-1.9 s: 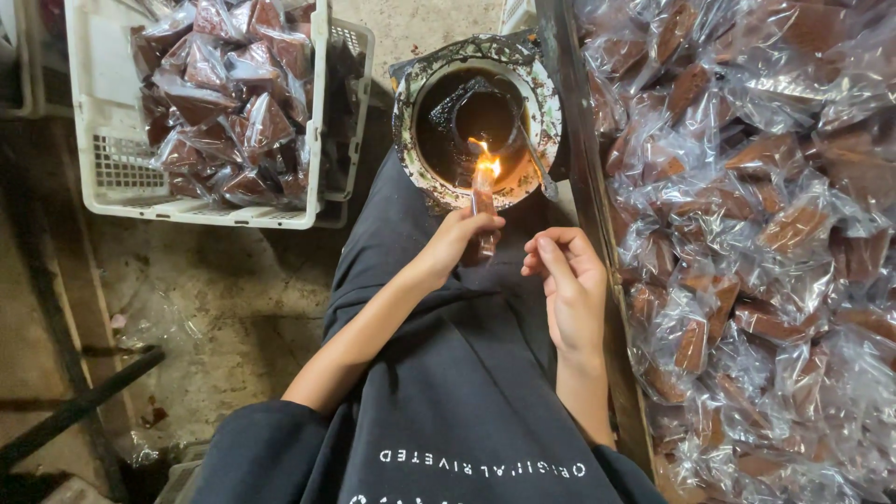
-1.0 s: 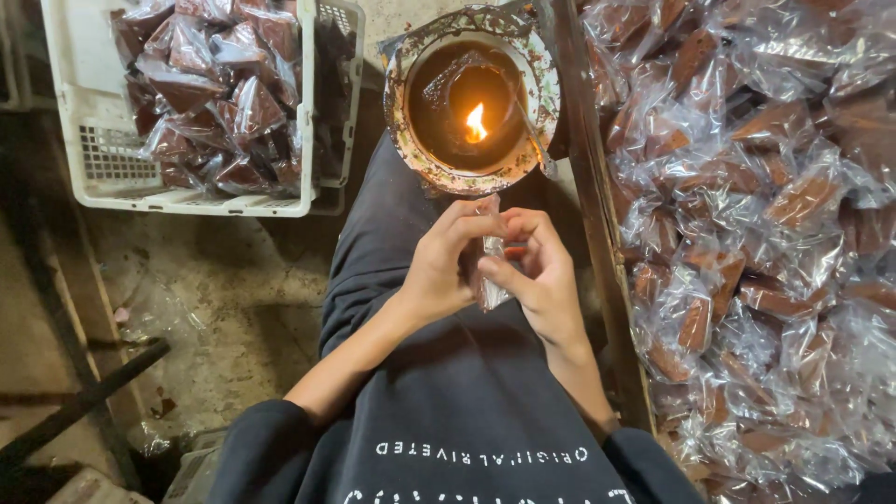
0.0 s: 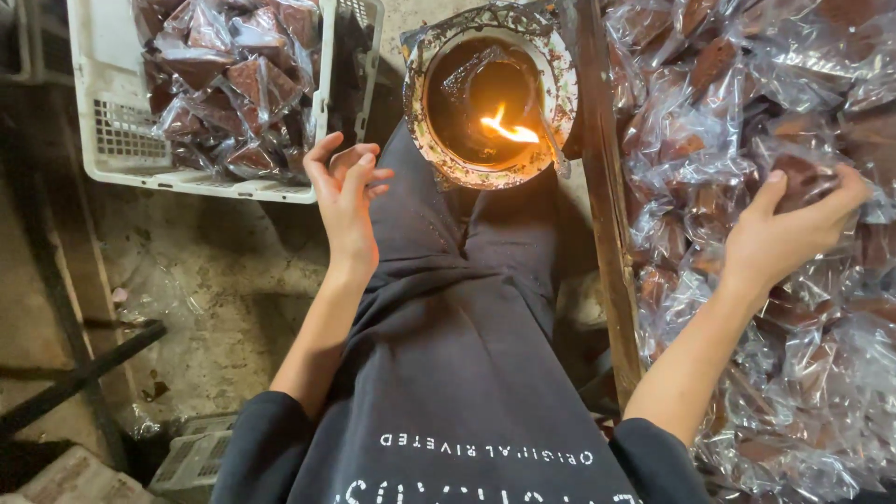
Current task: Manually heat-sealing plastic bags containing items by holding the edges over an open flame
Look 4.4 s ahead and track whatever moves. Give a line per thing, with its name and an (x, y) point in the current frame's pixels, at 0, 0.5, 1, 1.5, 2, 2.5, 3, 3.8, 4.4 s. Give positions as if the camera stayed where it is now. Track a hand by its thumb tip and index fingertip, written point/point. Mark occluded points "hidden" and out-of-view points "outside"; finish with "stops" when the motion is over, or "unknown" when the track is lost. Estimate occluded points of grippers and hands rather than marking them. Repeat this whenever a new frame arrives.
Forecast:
bagged brown cake wedge: (801, 174) (581, 238) (498, 228) (440, 218) (498, 246) (487, 196) (462, 209) hidden hidden
bagged brown cake wedge: hidden hidden hidden hidden hidden hidden hidden (694, 177) (427, 187)
left hand: (363, 165)/(339, 137) (532, 270)/(515, 182) (490, 220)/(485, 205) (421, 169)/(417, 183) (510, 286)/(493, 249) (510, 243)/(493, 235) (447, 214)/(471, 178) (439, 186)/(427, 151) (466, 212)/(388, 138)
right hand: (782, 181)/(835, 167) (593, 229)/(601, 206) (579, 214)/(594, 198) (503, 263)/(509, 294) (522, 209)/(515, 211) (521, 199)/(523, 188) (523, 206)/(536, 208) (721, 193)/(750, 165) (475, 265)/(480, 241)

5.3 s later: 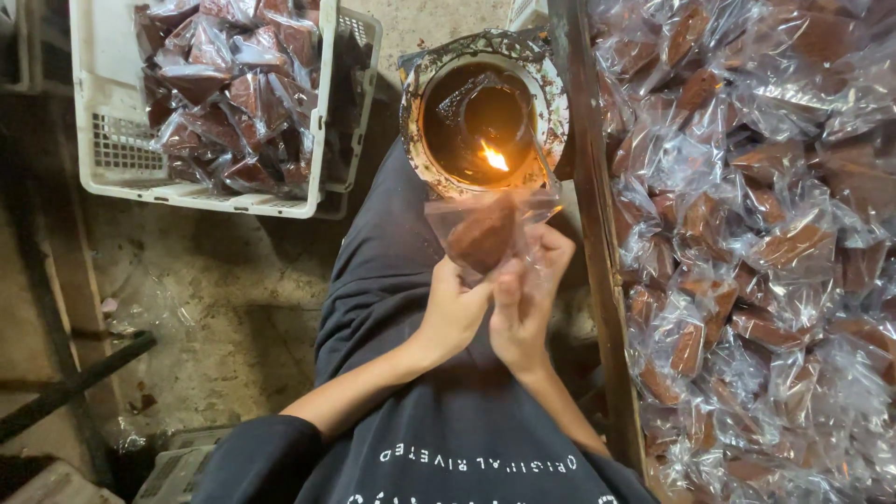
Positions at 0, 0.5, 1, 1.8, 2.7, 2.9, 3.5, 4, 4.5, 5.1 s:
bagged brown cake wedge: (486, 234) (573, 232) (527, 235) (472, 228) (339, 188) (303, 177) stops
bagged brown cake wedge: hidden hidden hidden hidden (687, 170) (682, 200) (520, 237) (459, 205) (433, 200) (437, 190)
left hand: (521, 266)/(511, 244) (469, 232)/(444, 194) (487, 215)/(494, 217) (428, 198)/(432, 213) (338, 163)/(369, 166) (393, 177)/(402, 166) (493, 223)/(506, 206) (468, 208)/(445, 182) (433, 183)/(415, 168) (452, 195)/(422, 165)
right hand: (504, 274)/(525, 219) (550, 249)/(547, 248) (567, 250)/(615, 206) (484, 203)/(482, 227) (666, 199)/(664, 190) (736, 216)/(736, 201) (519, 278)/(568, 212) (474, 294)/(489, 298) (453, 306)/(463, 263) (427, 311)/(450, 235)

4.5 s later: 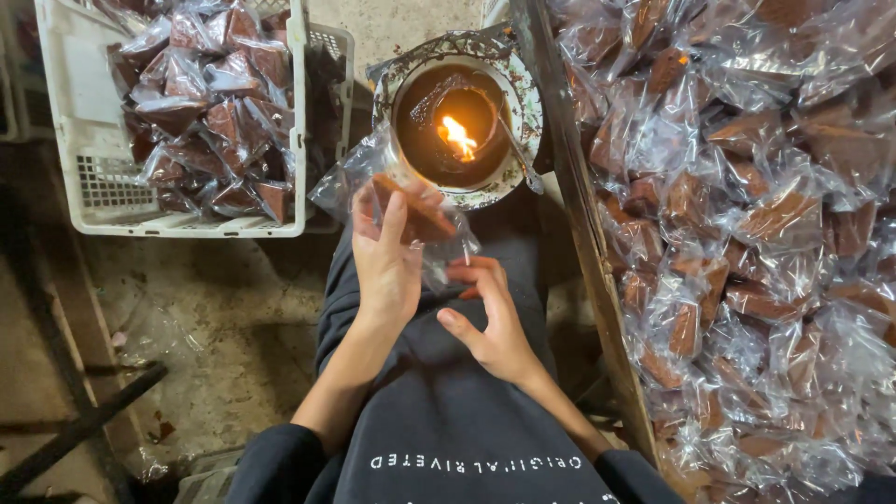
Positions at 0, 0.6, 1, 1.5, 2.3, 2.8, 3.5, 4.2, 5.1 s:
bagged brown cake wedge: (406, 210) (410, 200) (496, 243) (477, 248) (449, 226) (444, 213) hidden hidden hidden
bagged brown cake wedge: (616, 141) (616, 141) (616, 141) (616, 141) (616, 141) (616, 141) (578, 209) (454, 244) (450, 247)
left hand: (404, 193)/(385, 180) (425, 203)/(393, 176) (485, 281)/(477, 264) (460, 241)/(466, 230) (407, 197)/(413, 209) (426, 186)/(436, 181) (422, 203)/(425, 185) (453, 240)/(447, 219) (440, 229)/(423, 232)
right hand: (437, 313)/(445, 269) (412, 321)/(429, 243) (538, 237)/(485, 216) (535, 220)/(554, 235) (454, 205)/(453, 222) (446, 211)/(456, 225) (606, 209)/(588, 212) (477, 249)/(483, 258) (550, 214)/(555, 191)

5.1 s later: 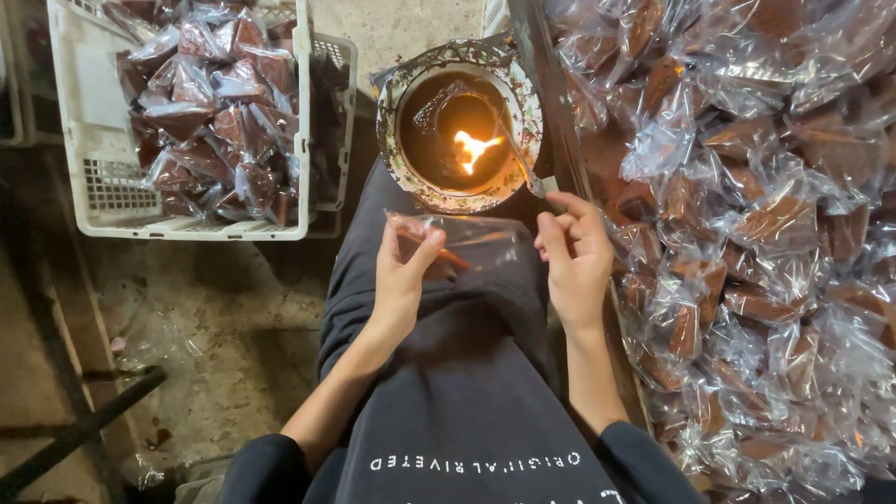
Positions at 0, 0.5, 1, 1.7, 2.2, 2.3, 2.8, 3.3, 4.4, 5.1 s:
bagged brown cake wedge: (448, 249) (437, 237) (447, 230) hidden hidden hidden hidden hidden hidden hidden
bagged brown cake wedge: (634, 207) (634, 207) (634, 207) (619, 221) (606, 232) (530, 252) (486, 287) (465, 250) (413, 239) (435, 215)
left hand: (439, 232)/(422, 235) (388, 199)/(385, 217) (417, 219)/(416, 227) (316, 191)/(343, 189) (460, 227)/(474, 220) (502, 276)/(507, 223) (427, 225)/(461, 267) (451, 235)/(442, 221) (383, 186)/(377, 207) (417, 192)/(430, 192)
right hand: (546, 217)/(551, 195) (458, 276)/(462, 245) (461, 197)/(462, 218) (590, 203)/(626, 187) (565, 243)/(611, 210) (482, 277)/(525, 234) (522, 276)/(512, 278) (533, 236)/(563, 197) (465, 290)/(471, 306) (433, 222)/(444, 234)

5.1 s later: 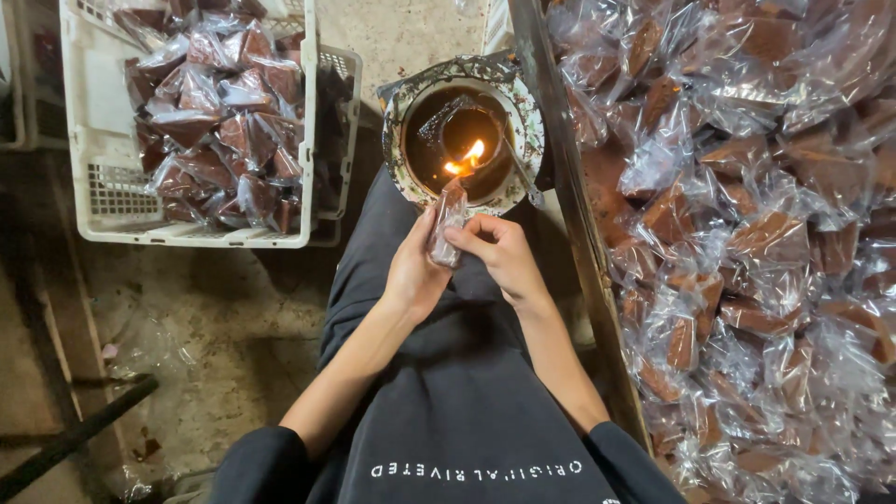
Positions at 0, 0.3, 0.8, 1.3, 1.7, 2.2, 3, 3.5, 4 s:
bagged brown cake wedge: (448, 224) (262, 169) hidden hidden hidden hidden hidden hidden hidden
bagged brown cake wedge: hidden hidden (660, 146) (517, 259) (481, 259) (446, 245) (435, 224) hidden hidden
bagged brown cake wedge: hidden hidden hidden hidden hidden hidden (644, 139) (624, 129) (522, 247)
left hand: (430, 201)/(442, 202) (274, 200)/(317, 185) (380, 211)/(389, 206) (506, 272)/(503, 250) (449, 228)/(437, 231) (405, 202)/(399, 205) (411, 198)/(429, 186) (366, 208)/(384, 201) (489, 244)/(487, 230)
right hand: (445, 231)/(455, 244) (662, 169)/(694, 150) (617, 178)/(634, 174) (587, 228)/(553, 257) (511, 251)/(541, 196) (458, 274)/(467, 249) (502, 190)/(509, 209) (587, 159)/(612, 150) (552, 254)/(572, 215)

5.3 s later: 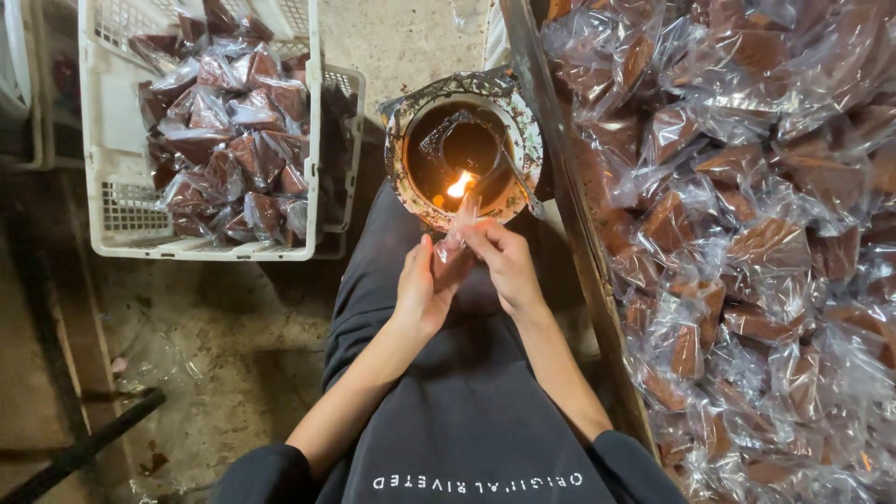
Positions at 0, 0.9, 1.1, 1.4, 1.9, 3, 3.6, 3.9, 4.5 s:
bagged brown cake wedge: (610, 147) (620, 173) (528, 265) (483, 258) (408, 249) (273, 178) (210, 190) stops
bagged brown cake wedge: (673, 132) (673, 132) (673, 132) (673, 132) (673, 132) (673, 129) (609, 184) (486, 241) (451, 247)
left hand: (426, 228)/(430, 243) (358, 214)/(370, 202) (504, 275)/(487, 222) (465, 249)/(457, 234) (394, 208)/(388, 221) (267, 205)/(297, 201) (448, 244)/(449, 221) (465, 273)/(453, 239) (405, 215)/(430, 234)
right hand: (457, 228)/(465, 255) (641, 167)/(637, 182) (583, 214)/(556, 252) (536, 242)/(557, 209) (464, 294)/(467, 318) (636, 134)/(658, 114) (593, 191)/(621, 200) (504, 251)/(569, 195) (517, 233)/(552, 176)

